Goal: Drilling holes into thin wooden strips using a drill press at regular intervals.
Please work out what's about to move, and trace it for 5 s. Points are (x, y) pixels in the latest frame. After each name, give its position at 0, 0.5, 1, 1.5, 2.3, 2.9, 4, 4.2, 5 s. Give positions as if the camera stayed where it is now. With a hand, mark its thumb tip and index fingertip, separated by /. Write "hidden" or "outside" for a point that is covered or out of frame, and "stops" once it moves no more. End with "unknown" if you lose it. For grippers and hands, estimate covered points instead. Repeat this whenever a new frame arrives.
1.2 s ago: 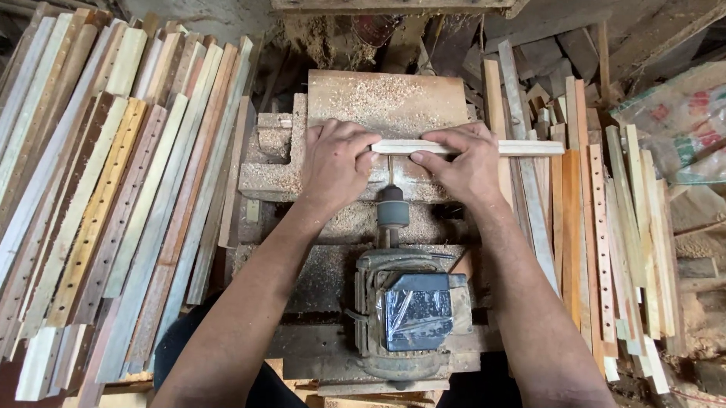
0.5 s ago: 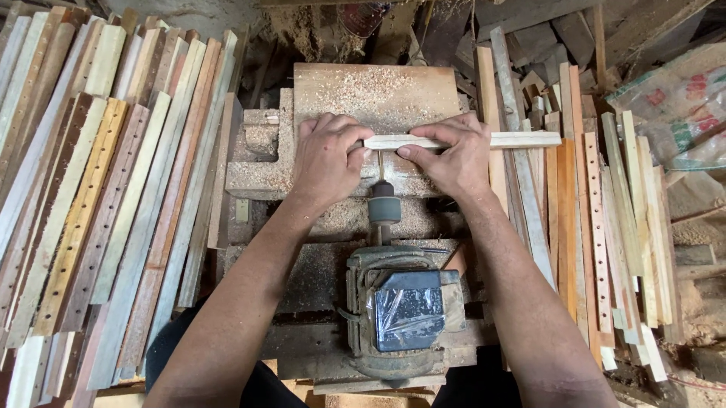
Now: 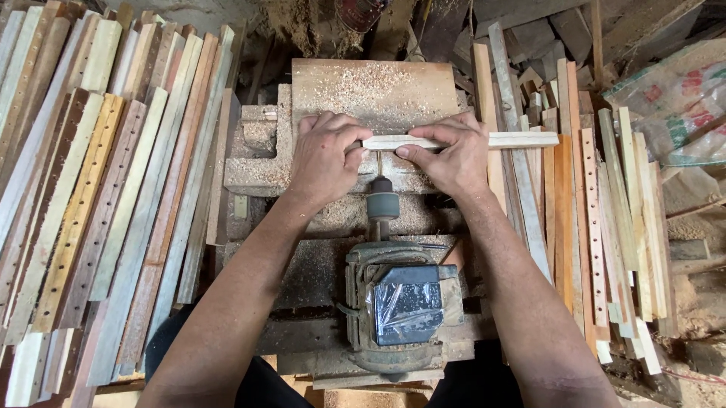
pale thin wooden strip: (459, 141) (447, 133) (447, 139) (446, 144) (432, 137) (416, 134) (414, 143) (405, 133) (401, 140)
left hand: (363, 152)/(369, 140) (348, 146)/(355, 129) (353, 144)/(359, 134) (357, 152)/(359, 140) (351, 144)/(354, 133) (339, 143)/(341, 129) (350, 151)/(352, 136) (344, 146)/(348, 130) (354, 145)/(354, 136)

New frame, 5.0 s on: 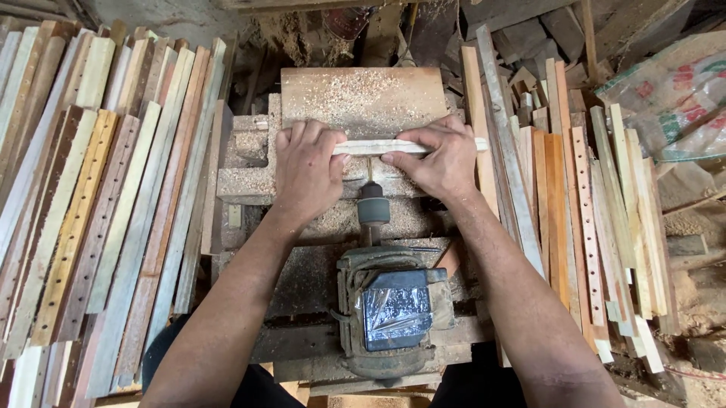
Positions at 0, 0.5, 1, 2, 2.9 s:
pale thin wooden strip: (389, 146) (365, 140) (359, 143) (341, 142) (337, 147)

